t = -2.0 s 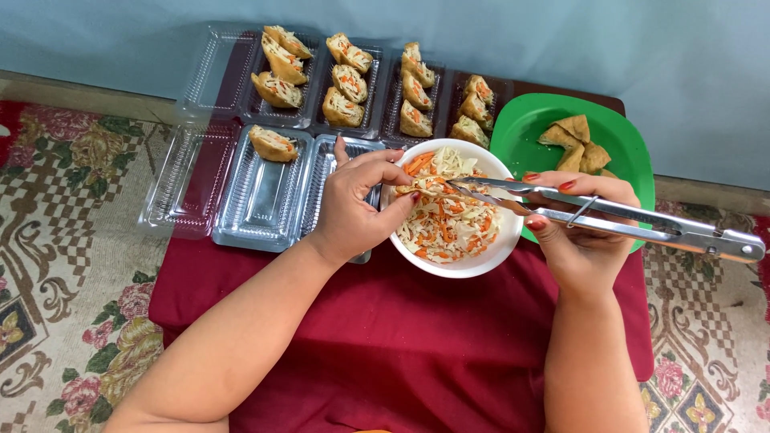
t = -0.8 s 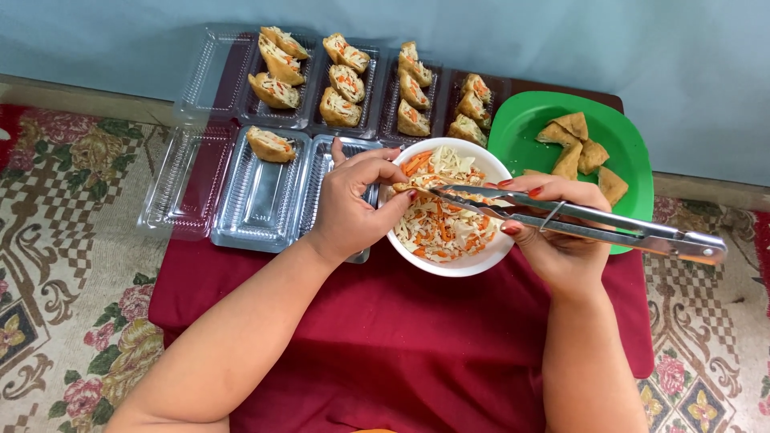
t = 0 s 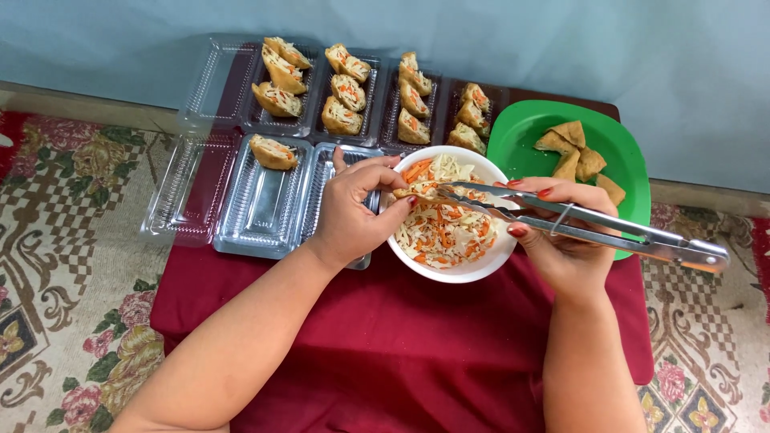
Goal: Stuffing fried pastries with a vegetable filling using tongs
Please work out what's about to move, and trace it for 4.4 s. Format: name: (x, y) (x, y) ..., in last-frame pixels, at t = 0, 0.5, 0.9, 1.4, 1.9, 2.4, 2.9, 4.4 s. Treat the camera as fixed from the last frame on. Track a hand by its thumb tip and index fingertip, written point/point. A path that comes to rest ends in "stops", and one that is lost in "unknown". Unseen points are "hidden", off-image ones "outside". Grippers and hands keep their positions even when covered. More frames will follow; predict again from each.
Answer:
metal tongs: (585, 224) (571, 229) (556, 234) (555, 235) (608, 223) (586, 229) (579, 229) (644, 260)
left hand: (404, 204)/(400, 197) (400, 197)/(392, 189) (407, 191)/(396, 187) (407, 191)/(395, 186) (402, 199)/(398, 188) (410, 200)/(398, 194) (407, 200)/(395, 192) (388, 199)/(383, 183)
right hand: (509, 231)/(550, 198) (507, 252)/(528, 212) (487, 241)/(507, 218) (483, 238)/(505, 220) (541, 244)/(574, 205) (517, 235)/(558, 210) (512, 232)/(552, 207) (597, 262)/(645, 237)

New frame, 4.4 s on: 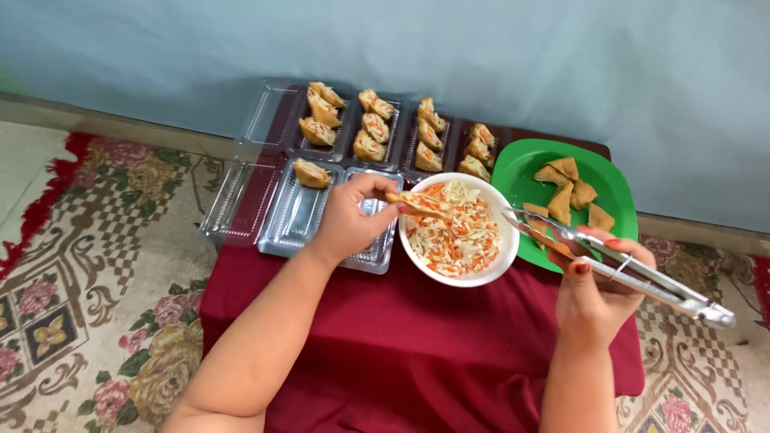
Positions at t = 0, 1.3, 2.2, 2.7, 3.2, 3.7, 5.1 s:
metal tongs: (616, 265) (574, 271) (640, 220) (639, 212) (628, 218) (615, 228) (648, 206)
stuffed fried pastry: (417, 203) (306, 183) stops
triangular fried pastry: (561, 203) (561, 203) (561, 203) (539, 193) (525, 194) (527, 192) (534, 196)
left hand: (399, 209)/(395, 195) (285, 187)/(283, 177) (411, 178)/(412, 179) (416, 185)/(414, 191) (429, 199)/(420, 201) (426, 196)/(419, 203) (427, 191)/(418, 202)
right hand: (577, 266)/(617, 245) (543, 260)/(572, 253) (616, 199)/(637, 208) (604, 197)/(626, 201) (591, 207)/(621, 203) (572, 217)/(599, 211) (612, 188)/(648, 193)

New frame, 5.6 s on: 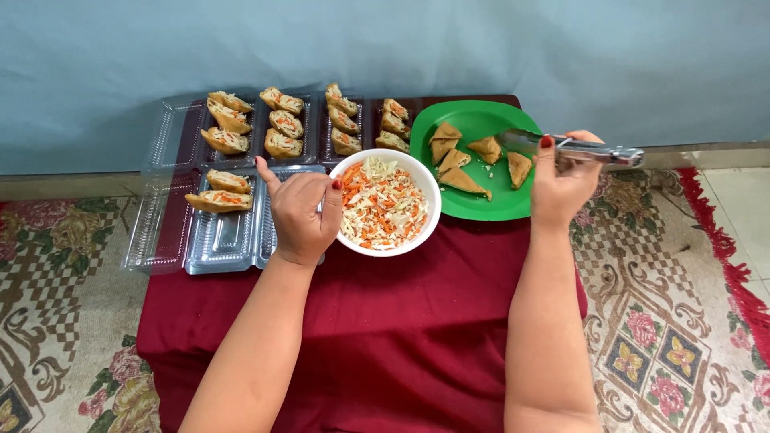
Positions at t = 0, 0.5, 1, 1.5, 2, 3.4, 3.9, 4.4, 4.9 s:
metal tongs: (570, 148) (544, 158) (534, 168) (527, 162) (573, 157) (439, 163) (477, 163) (491, 164) (460, 181)
fried pastry pocket: (486, 148) (491, 138) (495, 131) (497, 125) (484, 128) (344, 156) (333, 165) (339, 164) (350, 167)
left hand: (340, 178)/(336, 193) (340, 177)/(337, 194) (341, 178)/(338, 194) (338, 177)/(338, 192) (345, 183)/(343, 187) (360, 178)/(347, 136) (356, 186)/(339, 139) (347, 191)/(336, 137) (367, 195)/(351, 145)
right hand: (546, 134)/(573, 136) (510, 151)/(535, 146) (504, 159)/(529, 154) (503, 156)/(523, 151) (554, 145)/(582, 147) (419, 183)/(422, 156) (447, 188)/(463, 155) (470, 196)/(476, 152) (426, 206)/(431, 181)

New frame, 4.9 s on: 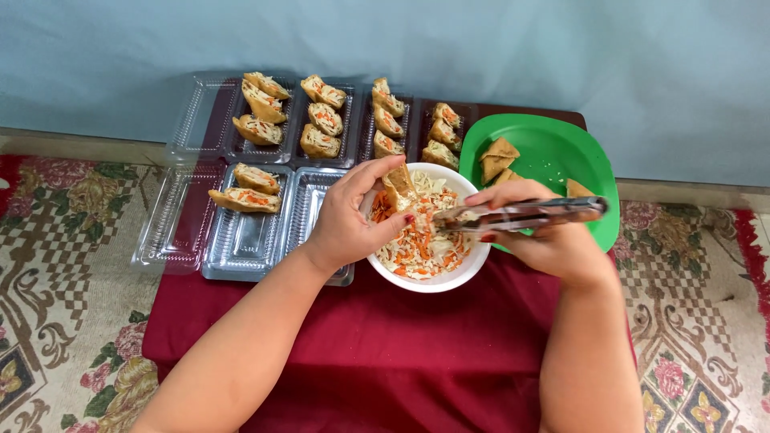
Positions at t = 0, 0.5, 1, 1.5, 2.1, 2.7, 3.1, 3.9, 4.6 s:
metal tongs: (523, 215) (568, 195) (524, 206) (571, 204) (581, 196) (567, 201) (517, 212) (571, 205) (598, 196)
fried pastry pocket: (398, 185) (396, 185) (399, 184) (410, 194) (405, 192) (383, 163) (392, 174) (405, 193) (399, 192)
left hand: (414, 218)/(402, 159) (411, 212)/(399, 154) (414, 214)/(403, 156) (414, 226)/(414, 171) (396, 224)/(398, 172) (370, 187)/(377, 135) (368, 169)/(377, 136) (400, 222)/(407, 169) (403, 217)/(393, 172)
right hand: (478, 237)/(490, 210) (519, 212)/(552, 181) (479, 224)/(497, 200) (521, 225)/(574, 190) (525, 209)/(580, 178) (520, 230)/(547, 185) (473, 234)/(490, 206) (519, 220)/(576, 189) (550, 209)/(609, 178)

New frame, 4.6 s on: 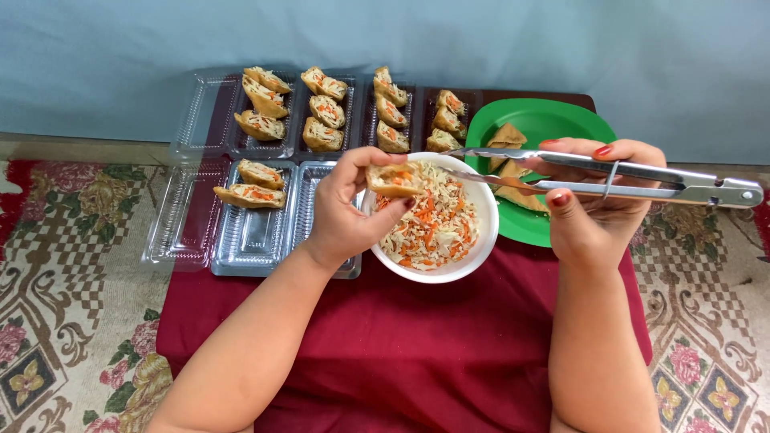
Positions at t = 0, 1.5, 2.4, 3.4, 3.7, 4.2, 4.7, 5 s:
metal tongs: (599, 178) (510, 211) (572, 189) (580, 206) (538, 226) (528, 234) (527, 241) (532, 233)
fried pastry pocket: (395, 180) (395, 171) (408, 185) (411, 188) (407, 188) (398, 189) stops
left hand: (400, 206)/(388, 160) (411, 195)/(387, 151) (404, 210)/(404, 160) (409, 209)/(410, 170) (408, 210)/(409, 172) (399, 196)/(411, 176) stops
right hand: (550, 193)/(610, 158) (465, 233)/(480, 203) (516, 206)/(573, 171) (522, 213)/(575, 187) (474, 226)/(524, 204) (469, 232)/(521, 214) (466, 238)/(512, 224) (472, 231)/(515, 215)

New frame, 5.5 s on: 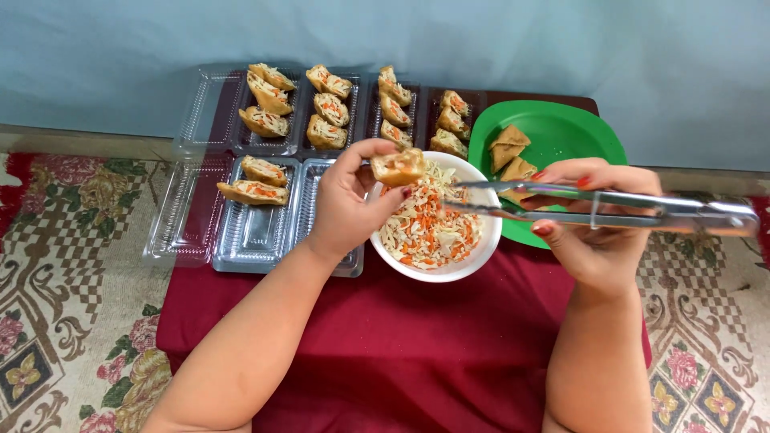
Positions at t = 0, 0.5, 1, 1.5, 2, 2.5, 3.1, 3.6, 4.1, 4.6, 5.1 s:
metal tongs: (599, 207) (553, 210) (544, 202) (594, 202) (517, 205) (582, 195) (575, 198) (568, 189) (570, 206) (554, 216) (538, 221)
fried pastry pocket: (398, 167) (404, 175) (404, 171) (405, 172) (403, 171) (409, 175) (422, 191) (423, 191) (421, 193) (416, 194) (414, 195)
left hand: (402, 195)/(393, 150) (409, 200)/(397, 153) (413, 194)/(395, 151) (411, 198)/(396, 154) (407, 196)/(394, 152) (400, 200)/(397, 156) (413, 214)/(414, 174) (411, 213)/(415, 175) (416, 213)/(418, 174) stops
right hand: (535, 228)/(594, 184) (505, 226)/(530, 192) (486, 209)/(521, 186) (543, 209)/(594, 183) (470, 208)/(495, 192) (524, 202)/(582, 176) (522, 215)/(578, 179) (519, 209)/(573, 171) (515, 215)/(568, 190) (502, 223)/(549, 199) (480, 225)/(525, 203)

